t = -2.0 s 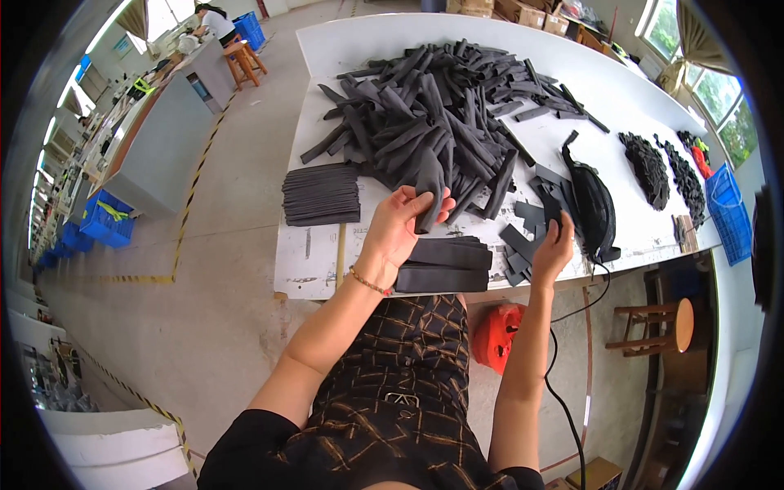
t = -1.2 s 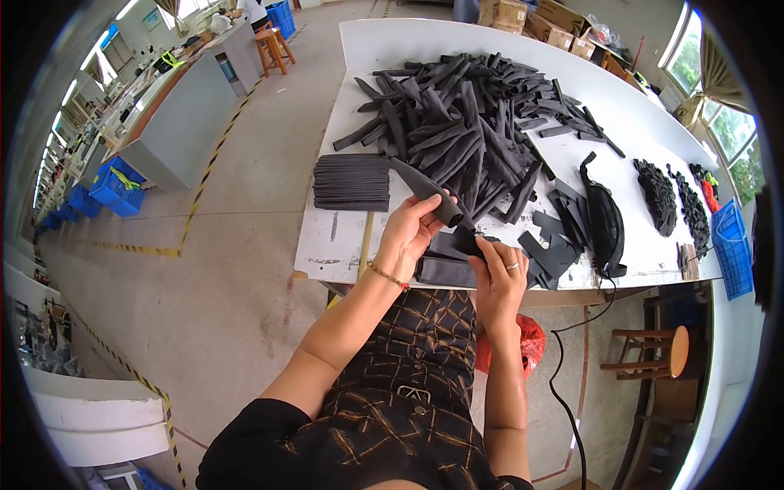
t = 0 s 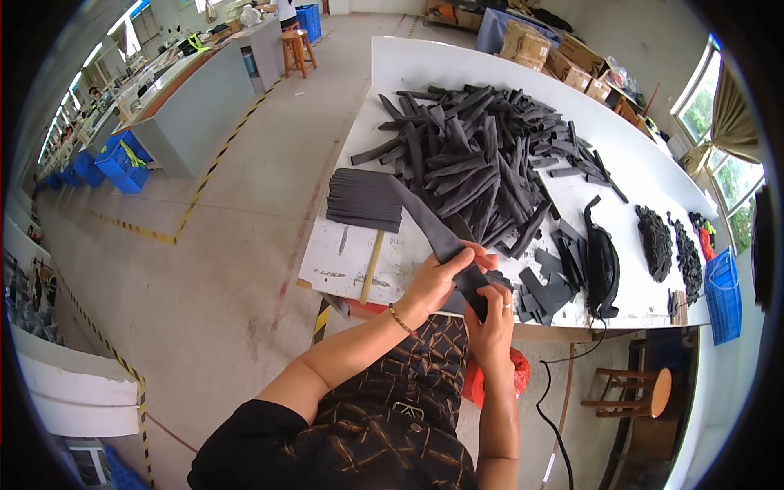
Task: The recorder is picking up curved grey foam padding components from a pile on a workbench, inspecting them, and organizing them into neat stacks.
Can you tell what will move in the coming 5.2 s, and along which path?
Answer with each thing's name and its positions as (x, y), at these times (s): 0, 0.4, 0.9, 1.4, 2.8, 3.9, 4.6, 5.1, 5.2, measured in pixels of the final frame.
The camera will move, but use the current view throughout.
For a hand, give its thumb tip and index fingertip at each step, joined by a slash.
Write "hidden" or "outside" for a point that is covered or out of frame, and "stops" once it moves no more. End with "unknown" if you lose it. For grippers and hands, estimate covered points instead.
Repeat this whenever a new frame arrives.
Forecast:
grey fabric sleeve: (439, 239) (438, 240) (436, 249) (433, 251) (453, 274) (471, 280) stops
left hand: (471, 253)/(482, 254) (472, 259)/(489, 259) (454, 246)/(472, 248) (457, 256)/(476, 261) (414, 236)/(421, 236) (464, 226)/(453, 239) (449, 232)/(457, 234) stops
right hand: (471, 305)/(484, 288) (467, 294)/(471, 287) (474, 297)/(479, 294) (470, 297)/(473, 293) (498, 289)/(500, 294) (529, 288)/(537, 280) (530, 287)/(535, 287) (516, 277)/(530, 280) (497, 283)/(517, 285)

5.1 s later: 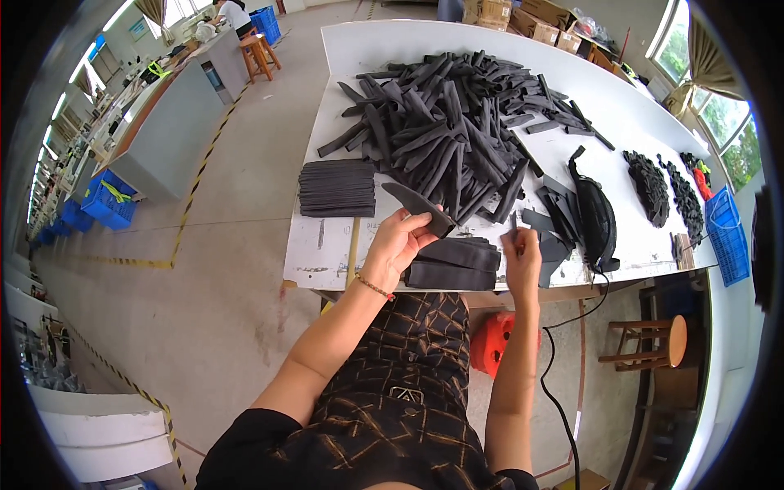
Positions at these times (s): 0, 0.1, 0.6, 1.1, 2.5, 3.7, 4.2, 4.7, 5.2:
grey fabric sleeve: (420, 208) (418, 208) (420, 205) (423, 208) (403, 219) (422, 240) (424, 236) stops
flat dark grey padding strip: (513, 233) (496, 241) (469, 254) (476, 252) hidden hidden hidden hidden hidden
left hand: (426, 213)/(431, 208) (423, 212)/(428, 206) (428, 213)/(429, 203) (437, 222)/(433, 206) (441, 225)/(458, 224) (388, 212)/(391, 207) (390, 216)/(396, 211) (388, 215)/(391, 214) (384, 222)/(386, 222)
right hand: (502, 242)/(517, 244) (480, 252)/(502, 252) (460, 266)/(473, 243) (471, 257)/(474, 239) (452, 271)/(456, 260) (466, 282)/(468, 279) (462, 279)/(475, 266) (472, 247)/(475, 248) (475, 253)/(474, 250)

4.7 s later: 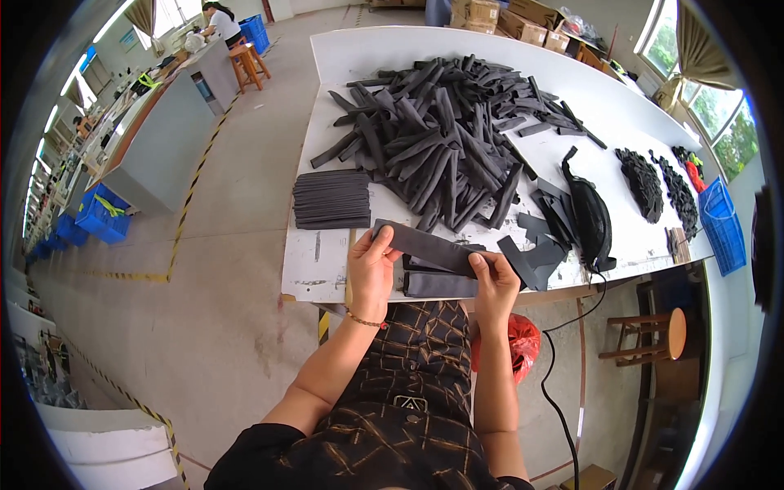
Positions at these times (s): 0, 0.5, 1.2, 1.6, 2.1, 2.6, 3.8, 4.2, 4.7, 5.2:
grey fabric sleeve: (431, 249) (429, 249) (421, 246) (418, 248) (433, 264) (449, 274) (446, 261) (446, 261) (446, 261) hidden
grey fabric sleeve: hidden hidden hidden hidden hidden hidden (423, 200) (400, 207) (391, 221) (415, 233)
flat dark grey padding strip: (516, 261) (516, 261) (516, 261) (516, 261) (516, 261) (516, 261) (528, 232) (461, 272) (455, 266) (452, 252)
left hand: (387, 228)/(390, 226) (383, 233)/(384, 234) (422, 231)/(436, 226) (412, 229)/(426, 227) (393, 237)/(403, 236) (421, 261)/(417, 257) (420, 191)/(423, 194) (396, 219)/(406, 211) (387, 213)/(406, 212) (423, 242)/(432, 226)
right hand: (472, 256)/(475, 257) (474, 262)/(474, 259) (455, 275)/(459, 277) (457, 272)/(459, 272) (478, 265)/(478, 272) (485, 280)/(492, 281) (530, 251)/(534, 232) (505, 243)/(504, 235) (461, 276)/(463, 268) (459, 269)/(467, 264)

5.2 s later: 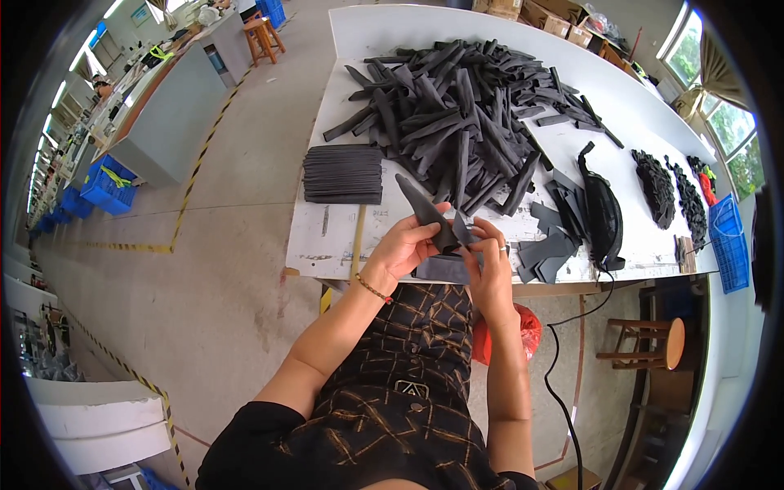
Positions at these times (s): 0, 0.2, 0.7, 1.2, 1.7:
left hand: (434, 222)/(444, 206) (428, 215)/(440, 200) (428, 212)/(440, 198) (433, 221)/(435, 187) (443, 211)/(457, 199)
right hand: (469, 252)/(478, 248) (460, 266)/(472, 251) (467, 257)/(466, 239) (463, 252)/(470, 227) (460, 265)/(471, 248)

